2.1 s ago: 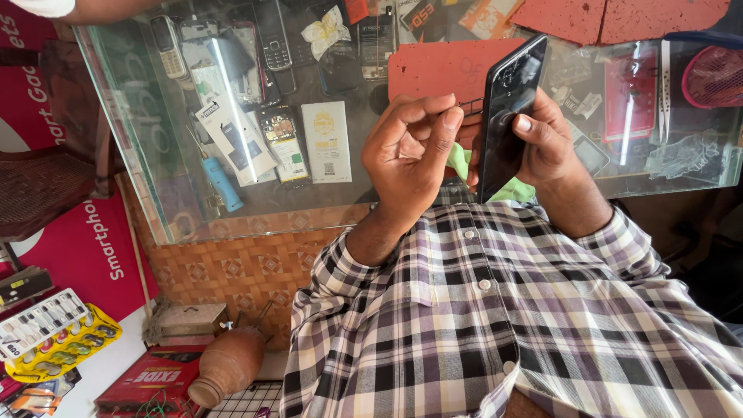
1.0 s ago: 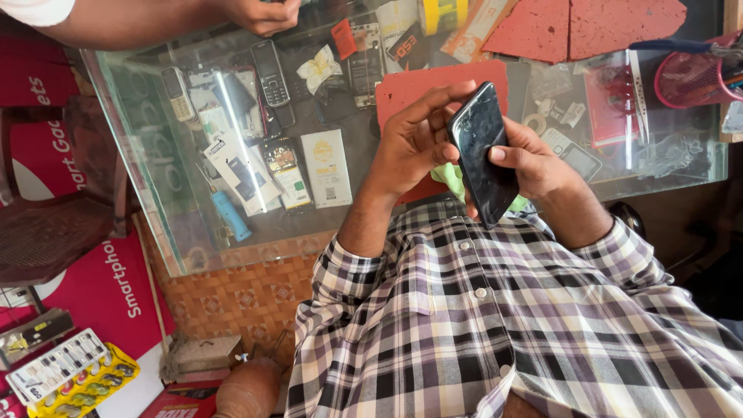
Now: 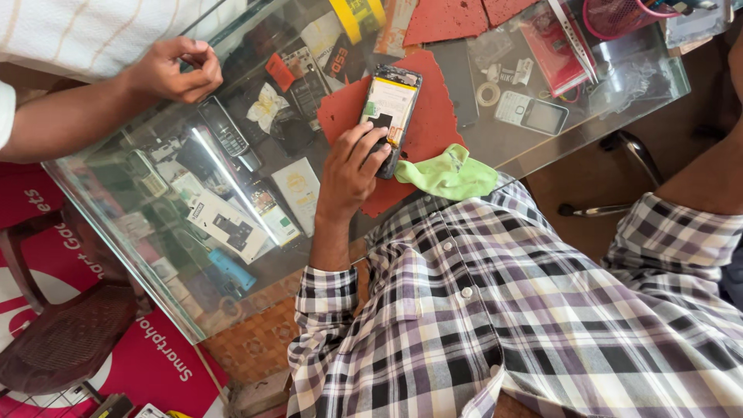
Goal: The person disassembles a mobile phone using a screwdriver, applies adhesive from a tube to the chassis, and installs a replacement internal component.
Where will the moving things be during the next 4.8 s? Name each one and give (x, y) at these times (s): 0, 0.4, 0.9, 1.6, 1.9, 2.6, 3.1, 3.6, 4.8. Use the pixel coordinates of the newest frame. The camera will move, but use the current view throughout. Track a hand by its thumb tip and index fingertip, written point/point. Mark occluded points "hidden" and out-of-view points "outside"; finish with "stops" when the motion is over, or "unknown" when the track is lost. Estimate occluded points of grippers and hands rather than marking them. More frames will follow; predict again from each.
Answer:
crumpled adhesive tube: (519, 72) (519, 72) (519, 72) (519, 72) (519, 72) (533, 141) (484, 157) (445, 156) (443, 141)
light green cloth: (449, 175) (449, 175) (449, 175) (450, 172) (451, 168) (454, 170) (427, 185) stops
left hand: (378, 157)/(384, 146) (409, 181)/(386, 142) (392, 158)/(391, 131) (441, 186)/(441, 166) (448, 187)/(436, 162) (451, 187)/(434, 164) (473, 157)/(470, 145) (433, 142)/(435, 133) (399, 170)/(401, 154)

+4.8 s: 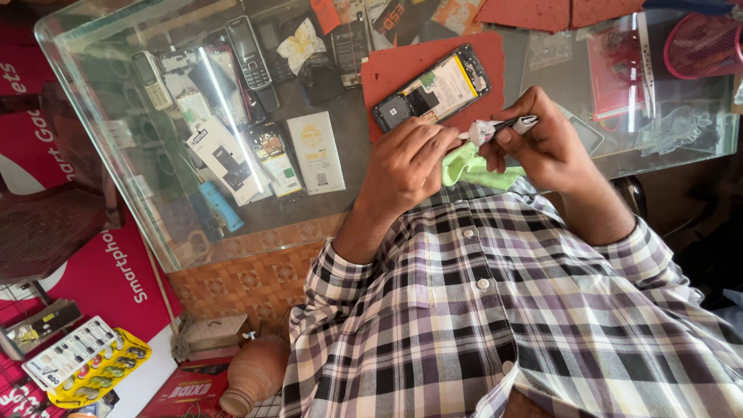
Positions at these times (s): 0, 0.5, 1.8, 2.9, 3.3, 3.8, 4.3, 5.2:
black smartphone with open back: (432, 93) (432, 93) (432, 93) (432, 93) (437, 94) (467, 77) stops
crumpled adhesive tube: (497, 128) (442, 156) (458, 172) (511, 164) (519, 101) (564, 67) (550, 80) (550, 80)
left hand: (440, 147)/(450, 130) (412, 161)/(407, 161) (420, 171)/(423, 171) (381, 174)/(388, 178) (362, 127)/(374, 130) (376, 108)/(375, 99) (459, 19)/(470, 5) (489, 19)/(486, 13)
right hand: (502, 132)/(500, 118) (466, 148)/(433, 144) (468, 178)/(437, 176) (516, 163)/(499, 160) (519, 99)/(513, 95) (566, 75)/(574, 60) (656, 72)/(668, 47) outside

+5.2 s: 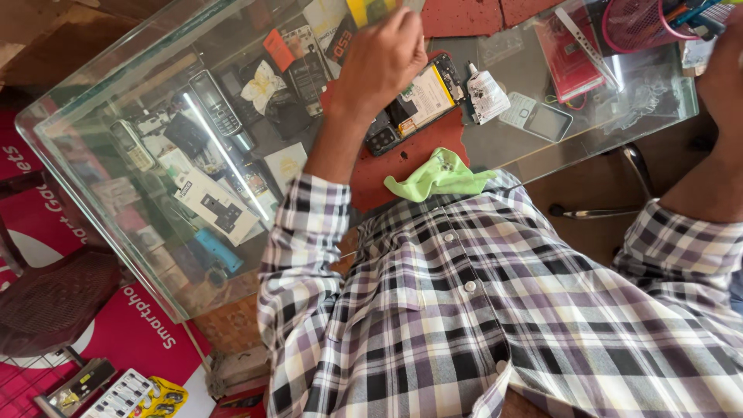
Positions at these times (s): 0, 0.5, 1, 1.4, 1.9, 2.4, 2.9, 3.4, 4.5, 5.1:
orange precision screwdriver: hidden hidden hidden (445, 126) (429, 161) (411, 162) (391, 137) (390, 134) (387, 122) (378, 130)
left hand: (415, 43)/(410, 39) (365, 141)/(347, 132) (371, 169)/(343, 161) (378, 172)/(348, 166) (401, 169)/(369, 164) (397, 163)/(367, 158) (382, 154)/(363, 138) (376, 153)/(357, 143) (330, 138)/(325, 139) (327, 139)/(320, 142)
right hand: (715, 44)/(725, 14) (688, 37)/(720, 15) unknown

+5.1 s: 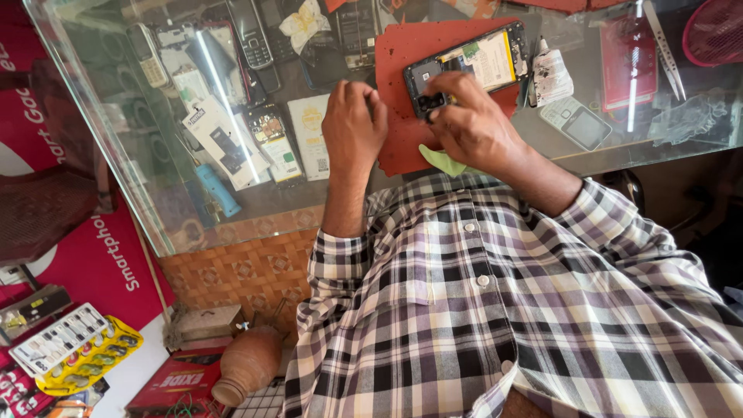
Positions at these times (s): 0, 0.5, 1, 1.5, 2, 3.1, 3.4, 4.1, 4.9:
black smartphone with open back: (467, 66) (467, 66) (467, 66) (467, 66) (467, 66) (467, 66) (467, 66) (481, 75) (481, 72)
crumpled adhesive tube: (550, 75) (550, 75) (550, 75) (571, 80) hidden (460, 123) (457, 82) (443, 82) (449, 109)
orange precision screwdriver: (434, 98) (688, 62) hidden hidden hidden hidden hidden hidden hidden
left hand: (371, 96)/(364, 98) (363, 105)/(356, 102) (362, 102)/(353, 103) (349, 109)/(352, 98) (479, 145)/(478, 101) (453, 129)/(433, 115) (415, 120)/(394, 91) (438, 126)/(394, 71) (437, 121)/(396, 69)
right hand: (430, 122)/(444, 118) (634, 52)/(716, 46) unknown

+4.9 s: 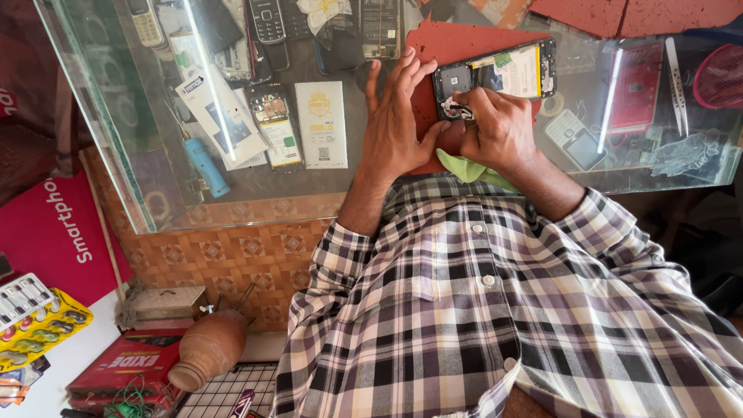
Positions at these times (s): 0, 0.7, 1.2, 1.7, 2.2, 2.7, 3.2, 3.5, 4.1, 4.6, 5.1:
crumpled adhesive tube: (456, 110) (465, 129) (477, 127) (495, 124) (515, 122) (537, 115) (558, 110) (571, 107) (589, 64) (581, 55) (580, 74)
right hand: (478, 118)/(464, 101) (489, 143)/(471, 119) (496, 136)/(485, 117) (511, 135)/(503, 115) (529, 130)/(524, 111) (545, 114)/(544, 111) (569, 108)/(567, 105) (585, 104)/(582, 99) (597, 67)/(602, 54) (593, 61)/(596, 49) (591, 75)/(589, 74)

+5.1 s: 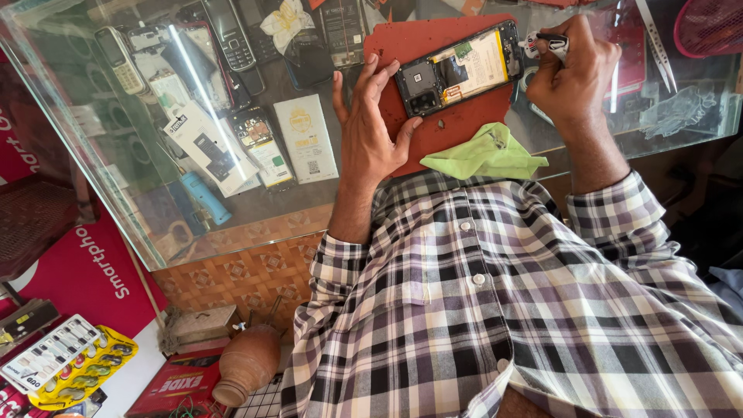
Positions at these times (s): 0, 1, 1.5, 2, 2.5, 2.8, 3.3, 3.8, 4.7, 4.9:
crumpled adhesive tube: (546, 44) (547, 79) (545, 85) (427, 63) (423, 61) (426, 59) (441, 51) (462, 46) (493, 37) (499, 35)
left hand: (422, 114)/(385, 71) (422, 113)/(388, 71) (422, 113)/(390, 70) (426, 119)/(380, 67) (433, 128)/(379, 69) (434, 129)/(379, 67) (426, 120)/(383, 74) stops
right hand: (555, 43)/(553, 44) (557, 75)/(556, 76) (548, 79)/(551, 81) (417, 64)/(440, 55) (413, 62)/(432, 54) (416, 58)/(437, 54) (432, 49)/(453, 49) (453, 39)/(472, 42) (487, 30)/(502, 34) (492, 26)/(508, 34)

